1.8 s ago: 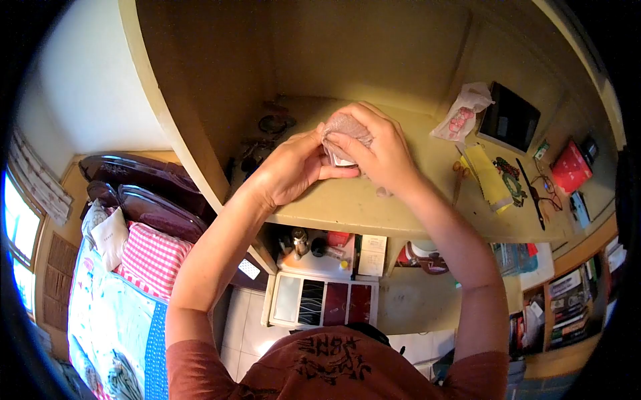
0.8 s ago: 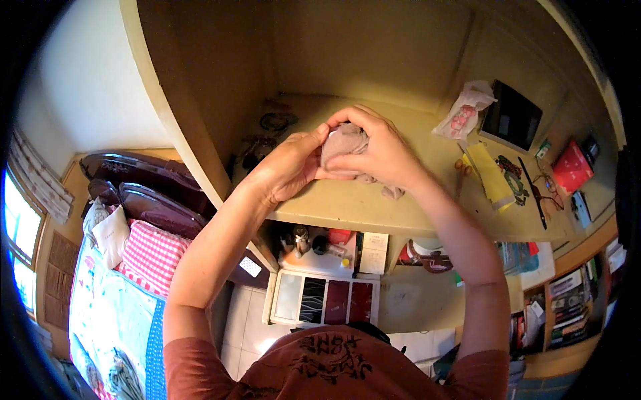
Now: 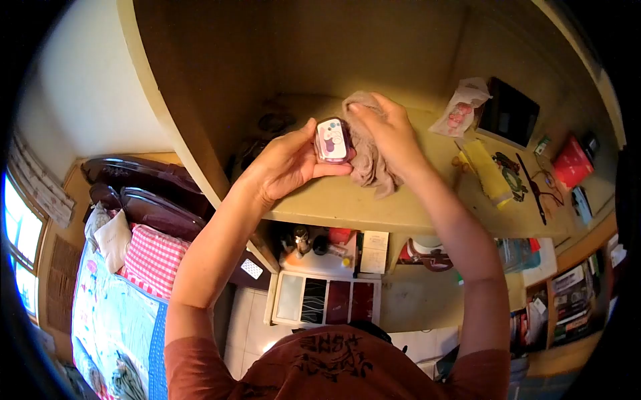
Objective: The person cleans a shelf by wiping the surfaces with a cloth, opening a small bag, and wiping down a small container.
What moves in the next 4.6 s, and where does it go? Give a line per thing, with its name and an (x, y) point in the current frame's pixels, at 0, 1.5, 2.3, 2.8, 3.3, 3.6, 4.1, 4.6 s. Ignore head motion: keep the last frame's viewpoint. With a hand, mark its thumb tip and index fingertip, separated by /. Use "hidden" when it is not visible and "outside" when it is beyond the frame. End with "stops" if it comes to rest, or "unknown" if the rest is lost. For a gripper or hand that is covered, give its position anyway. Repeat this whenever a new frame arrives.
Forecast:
small purple and white container: (333, 140) (337, 148) (332, 131) (328, 132) (325, 128) (313, 117) (319, 130) (324, 132)
beige cloth: (368, 148) (356, 140) (373, 140) (370, 145) (365, 151) (346, 137) (339, 139) (355, 147)
left hand: (313, 119)/(342, 127) (317, 121)/(344, 131) (311, 114)/(340, 118) (334, 146)/(331, 130) (333, 141)/(328, 130) (316, 122)/(316, 110) (314, 128)/(319, 126) (312, 121)/(328, 122)
right hand: (350, 108)/(345, 103) (337, 137)/(331, 114) (367, 96)/(359, 94) (359, 108)/(353, 104) (348, 117)/(345, 113) (331, 145)/(339, 118) (330, 144)/(337, 120) (339, 131)/(333, 112)

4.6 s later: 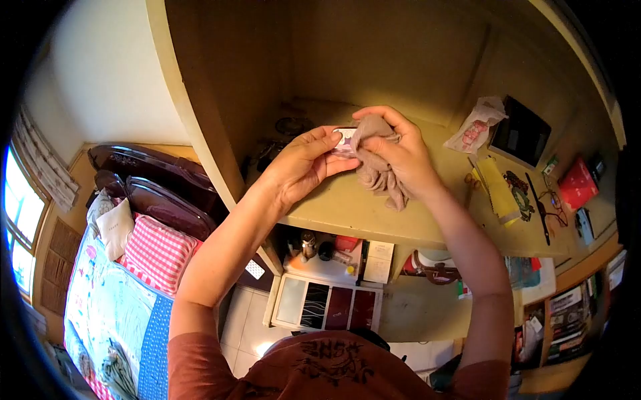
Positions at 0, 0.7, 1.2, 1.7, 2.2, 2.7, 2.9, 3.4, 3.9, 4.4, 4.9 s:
small purple and white container: (346, 140) (343, 137) (349, 147) (345, 142) (346, 146) (344, 137) (319, 131) (322, 150) (339, 179) stops
beige cloth: (377, 158) (359, 151) (381, 161) (376, 163) (374, 164) (399, 149) (402, 163) (369, 187) (385, 119) (396, 118) (348, 108)
left hand: (335, 128)/(350, 131) (338, 138)/(346, 141) (336, 137)/(346, 141) (343, 142)/(346, 134) (354, 165)/(350, 137) (344, 156)/(338, 130) (324, 150)/(312, 119) (325, 174)/(314, 136) (334, 201)/(333, 168) stops
right hand: (362, 141)/(358, 121) (354, 162)/(350, 126) (369, 157)/(356, 128) (360, 142)/(350, 124) (359, 138)/(362, 128) (388, 116)/(397, 105) (386, 147)/(389, 124) (382, 222)/(375, 201) (372, 115)/(385, 118) (382, 114)/(390, 113) (342, 113)/(344, 103)

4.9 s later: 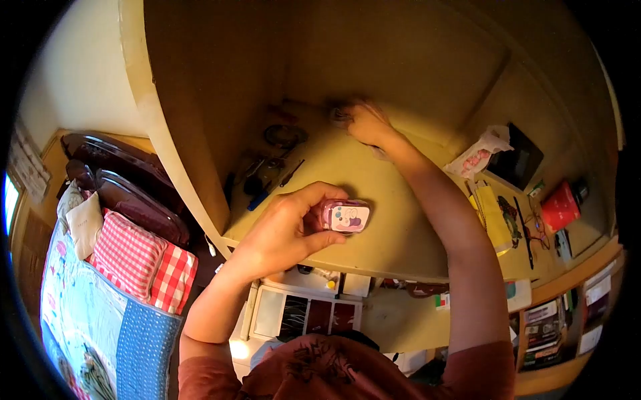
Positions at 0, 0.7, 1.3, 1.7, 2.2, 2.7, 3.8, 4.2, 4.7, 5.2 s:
small purple and white container: (347, 217) (347, 216) (348, 215) (346, 215) (349, 218) (346, 216) (345, 218) (350, 219) (346, 217) (322, 173)
beige cloth: (346, 117) (336, 112) (375, 127) (355, 136) (392, 130) (366, 148) (388, 141) (345, 112) (380, 136) (369, 138)
left hand: (338, 242)/(341, 201) (338, 241)/(341, 201) (338, 240)/(341, 200) (342, 241)/(341, 201) (340, 243)/(341, 203) (338, 240)/(340, 203) (336, 242)/(338, 202) (340, 242)/(344, 203) (338, 241)/(338, 203) (325, 200)/(311, 157)
right hand: (339, 123)/(341, 111) (334, 120)/(334, 109) (380, 132)/(366, 118) (331, 121)/(333, 112) (395, 137)/(391, 123) (332, 123)/(329, 113) (381, 135)/(376, 122) (342, 124)/(339, 111) (368, 130)/(364, 121) (346, 159)/(337, 147)

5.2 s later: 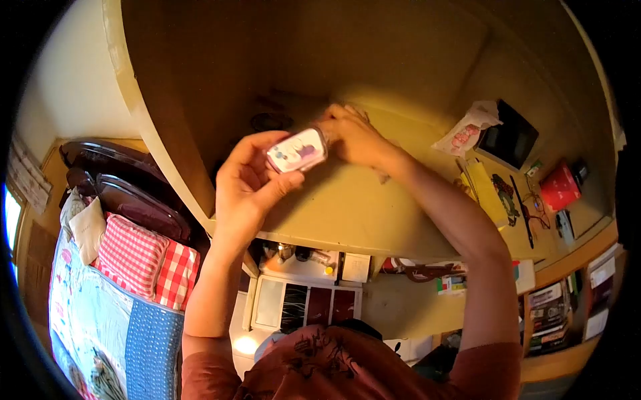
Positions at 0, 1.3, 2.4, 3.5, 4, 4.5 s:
small purple and white container: (297, 151) (316, 185) (321, 190) (329, 196) (323, 195) (319, 182)
beige cloth: (353, 120) (345, 129) (350, 133) (350, 130) (332, 126) (342, 123)
left hand: (301, 176)/(286, 137) (314, 208)/(309, 174) (315, 209)/(312, 177) (321, 222)/(323, 183) (318, 220)/(319, 181) (314, 208)/(308, 165)
right hand: (331, 141)/(322, 131) (353, 137)/(348, 143) (354, 136)/(347, 139) (354, 134)/(346, 135) (336, 133)/(326, 127) (312, 103)/(315, 101)

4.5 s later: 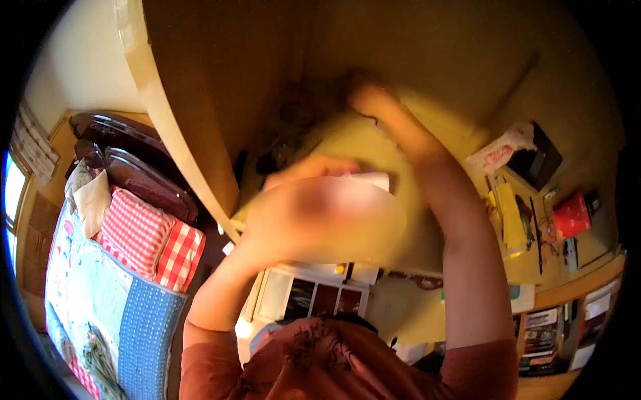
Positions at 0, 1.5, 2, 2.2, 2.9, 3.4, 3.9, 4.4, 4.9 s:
small purple and white container: (361, 192) (303, 263) (304, 265) (306, 269) (360, 202) (355, 193) (353, 181) (430, 174) (446, 157)
beige cloth: (373, 120) (367, 190) (363, 191) (365, 175) (416, 185) (443, 150) (409, 134) (452, 233) (463, 244)
left hand: (352, 220)/(350, 170) (302, 287)/(304, 237) (303, 288)/(306, 239) (299, 288)/(306, 243) (359, 218)/(356, 185) (353, 211)/(348, 178) (344, 198)/(342, 161) (424, 184)/(419, 158) (445, 169)/(432, 149)
right hand: (344, 95)/(346, 93) (362, 220)/(331, 207) (354, 219)/(332, 210) (333, 217)/(309, 203) (416, 189)/(414, 185) (417, 113)/(420, 113) (366, 138)/(360, 129) (412, 271)/(398, 248) (466, 240)/(449, 232)

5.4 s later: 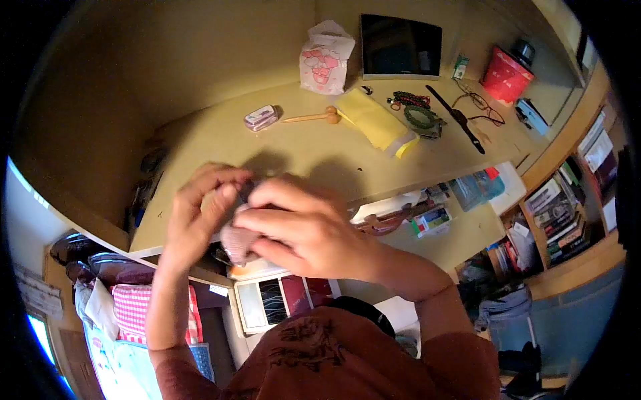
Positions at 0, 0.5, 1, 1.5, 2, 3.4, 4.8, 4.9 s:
beige cloth: (238, 228) (379, 176) (377, 176) (385, 172) (389, 165) (195, 203) (161, 212) (163, 215)
left hand: (236, 190)/(245, 177) (316, 226)/(327, 193) (314, 229)/(329, 192) (314, 229)/(329, 194) (315, 229)/(329, 194) (228, 256)/(223, 233) (239, 256)/(227, 234) (239, 256)/(224, 233)
right hand: (255, 244)/(240, 219) (378, 176)/(377, 165) (379, 179)/(387, 177) (387, 173)/(379, 161) (389, 185)/(368, 169) (188, 204)/(191, 199) (155, 213)/(158, 209) (157, 216)/(160, 211)

